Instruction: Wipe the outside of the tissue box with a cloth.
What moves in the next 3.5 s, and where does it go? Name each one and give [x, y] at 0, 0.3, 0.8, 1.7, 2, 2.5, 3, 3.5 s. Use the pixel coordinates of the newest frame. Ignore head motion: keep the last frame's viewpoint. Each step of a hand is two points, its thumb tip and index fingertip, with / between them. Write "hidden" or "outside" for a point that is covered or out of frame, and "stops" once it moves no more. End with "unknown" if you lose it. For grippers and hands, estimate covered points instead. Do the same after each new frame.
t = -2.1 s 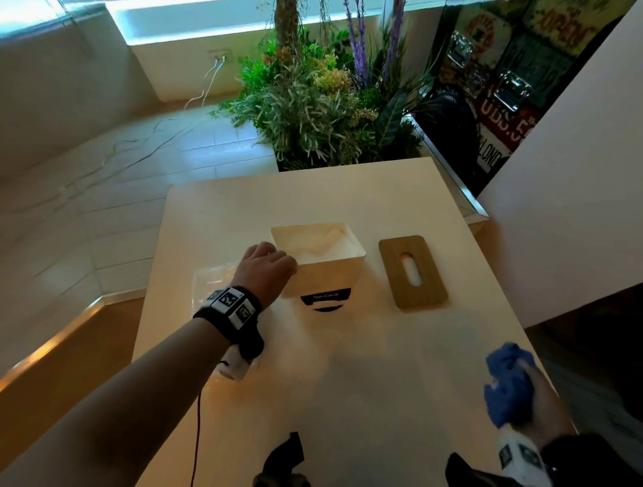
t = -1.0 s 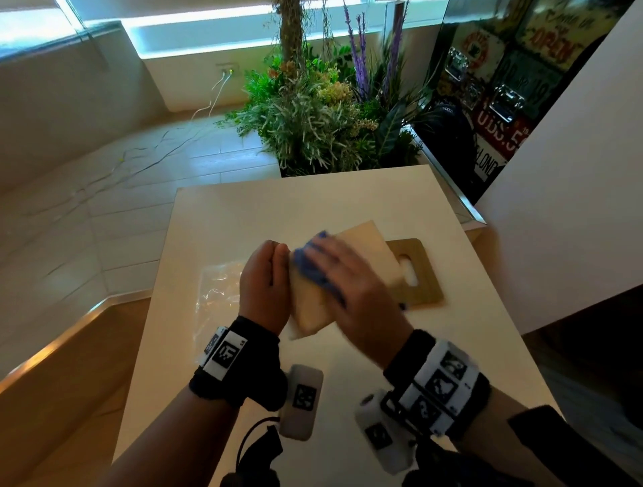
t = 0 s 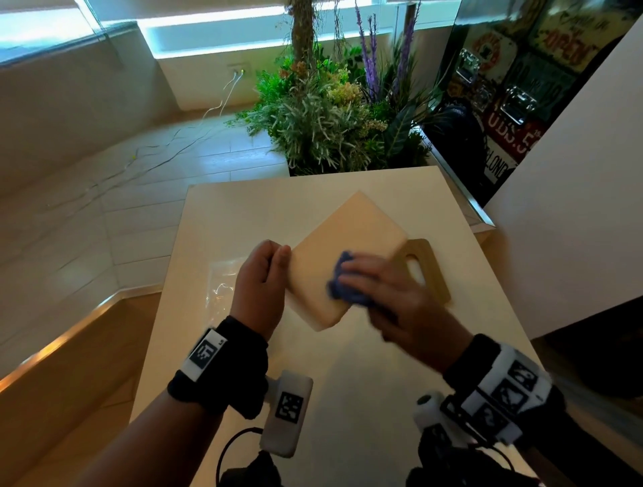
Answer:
white plastic tissue box: [342, 259] [355, 258] [353, 267] [335, 288] [320, 282] [295, 311] [288, 300] [312, 288]
blue cloth: [347, 283] [316, 306] [401, 233] [419, 282] [393, 259] [319, 279] [327, 282] [379, 255]
left hand: [287, 247]/[285, 270] [295, 250]/[293, 272] [291, 252]/[292, 275] [264, 263]/[271, 285] [261, 258]/[259, 290] [246, 271]/[257, 285] [233, 269]/[256, 264] [249, 260]/[256, 288]
right hand: [360, 298]/[341, 275] [335, 317]/[312, 294] [408, 235]/[393, 210] [415, 251]/[403, 233] [399, 236]/[383, 207] [341, 278]/[315, 248] [343, 283]/[321, 250] [383, 252]/[364, 225]

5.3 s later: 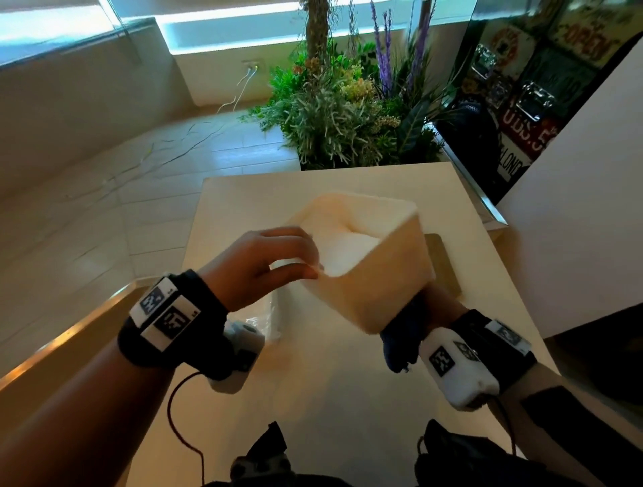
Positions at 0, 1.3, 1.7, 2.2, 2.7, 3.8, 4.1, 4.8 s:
white plastic tissue box: [362, 259] [326, 270] [336, 269] [358, 279] [365, 236] [367, 255] [341, 272] [354, 282]
blue cloth: [404, 333] [371, 321] [362, 301] [435, 268] [419, 300] [360, 303] [408, 260] [441, 266]
left hand: [319, 270]/[320, 269] [316, 243]/[305, 251] [325, 236]/[317, 241] [351, 293]/[361, 287] [307, 258]/[333, 247] [310, 298]/[307, 303] [287, 302]/[287, 304] [290, 307]/[292, 312]
right hand: [377, 273]/[374, 281] [311, 359]/[295, 347] [361, 286]/[357, 263] [430, 231]/[422, 216] [425, 253]/[412, 233] [338, 315]/[325, 278] [403, 269]/[393, 237] [419, 221]/[402, 213]

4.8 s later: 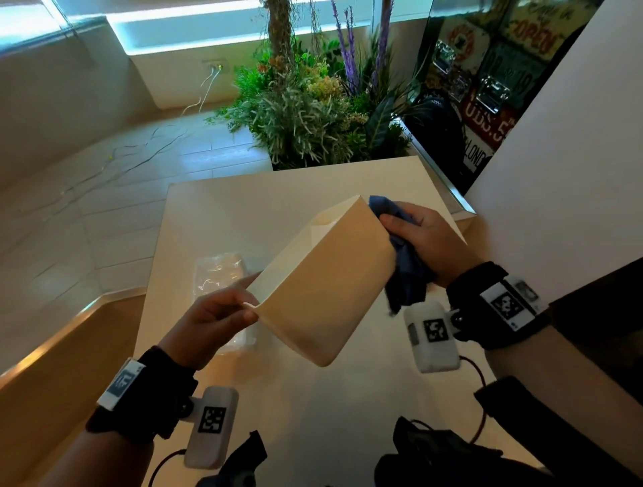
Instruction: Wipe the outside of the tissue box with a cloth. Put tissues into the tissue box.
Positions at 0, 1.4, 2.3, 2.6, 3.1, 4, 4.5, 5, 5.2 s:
white plastic tissue box: [323, 281] [329, 288] [318, 262] [312, 256] stops
blue cloth: [404, 259] [453, 382] stops
clear plastic tissue wrapper: [220, 278] [220, 278] [220, 278] [220, 278] [191, 285] [199, 282] [136, 265] [116, 267] [116, 267]
left hand: [256, 312]/[260, 317] [281, 291]/[284, 258] [166, 363]/[181, 350] [185, 340]/[184, 318] [243, 336]/[227, 306] [248, 336]/[218, 300] [165, 312]/[166, 310] [156, 325]/[149, 313] [173, 304]/[184, 290]
right hand: [382, 216]/[366, 209] [377, 272]/[359, 265] [357, 255]/[359, 243] [305, 284]/[294, 283] [251, 319]/[242, 316] [264, 312]/[265, 295] [211, 331]/[190, 323] [257, 306]/[251, 290] [248, 303]/[250, 286]

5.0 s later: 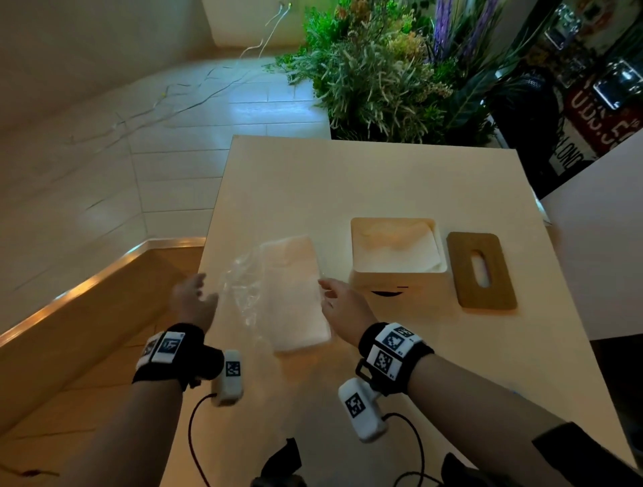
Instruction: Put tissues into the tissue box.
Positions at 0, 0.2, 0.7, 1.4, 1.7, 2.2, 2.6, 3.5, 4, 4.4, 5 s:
stack of white tissues: [294, 293] [294, 293] [291, 290] [295, 284] [292, 286] [291, 288] [341, 260] [400, 236] [396, 249] [408, 247] [399, 250]
left hand: [215, 295]/[207, 280] [246, 287]/[260, 273] [264, 302]/[259, 286] [288, 281]/[261, 267] [290, 289]/[281, 269] [283, 306]/[280, 278] [306, 283]/[302, 263] [363, 233]/[357, 236] [368, 249]/[360, 248] [384, 240]/[387, 225] [378, 269]/[388, 261]
right hand: [325, 298]/[319, 278] [316, 293]/[317, 272] [313, 297]/[314, 277] [313, 294]/[304, 272] [301, 290]/[309, 262] [302, 288]/[300, 267] [353, 264]/[354, 247] [433, 244]/[432, 240] [430, 249]/[421, 239] [435, 242]/[438, 214] [439, 242]/[428, 245]

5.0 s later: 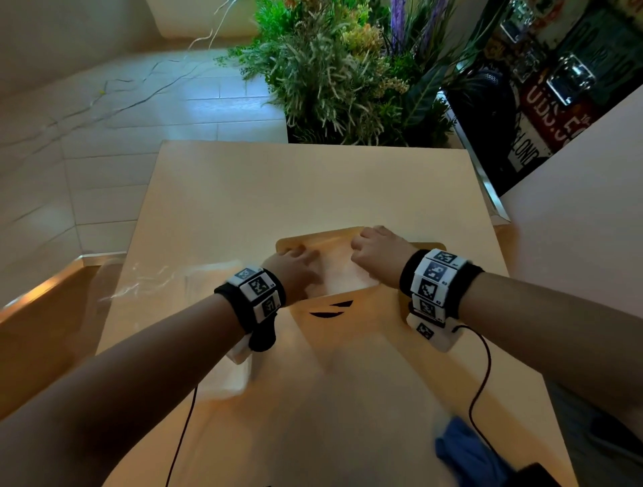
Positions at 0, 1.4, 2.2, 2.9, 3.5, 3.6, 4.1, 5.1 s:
stack of white tissues: [335, 269] [321, 277] stops
stack of white tissues: [218, 326] [218, 326] [211, 325] [205, 334] [201, 336] [199, 338] [192, 348] [184, 337]
left hand: [311, 291]/[325, 280] [190, 307]/[204, 296] [204, 329]/[188, 316] [191, 353]/[194, 320] [181, 356]/[184, 298] [186, 355]/[196, 309] [186, 366]/[178, 345] [99, 317]/[153, 300]
right hand: [376, 259]/[367, 261] [291, 306]/[279, 301] [219, 318]/[239, 297] [226, 339]/[224, 310] [221, 343]/[222, 302] [216, 345]/[214, 306] [220, 368]/[220, 295] [214, 332]/[205, 317]

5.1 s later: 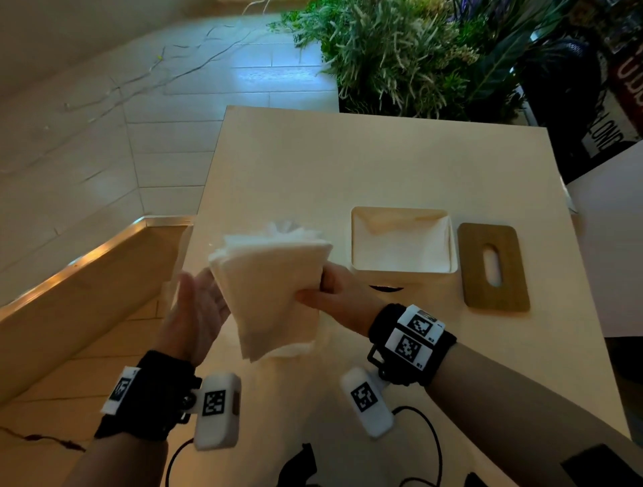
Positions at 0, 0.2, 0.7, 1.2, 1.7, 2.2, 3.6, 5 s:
stack of white tissues: [271, 293] [265, 295] [336, 239] [339, 264] [383, 319] [414, 232] [401, 247] [395, 242]
left hand: [209, 264]/[245, 255] [264, 287]/[260, 290] [260, 276]/[268, 265] [318, 258]/[333, 243] [376, 310]/[393, 289] [381, 232]/[369, 225] [376, 252]/[374, 250] [327, 239]/[333, 236]
right hand: [297, 291]/[288, 277] [291, 291]/[278, 267] [349, 240]/[332, 220] [357, 261]/[347, 238] [399, 315]/[386, 278] [443, 228]/[446, 219] [428, 259]/[410, 239] [414, 239]/[405, 226]

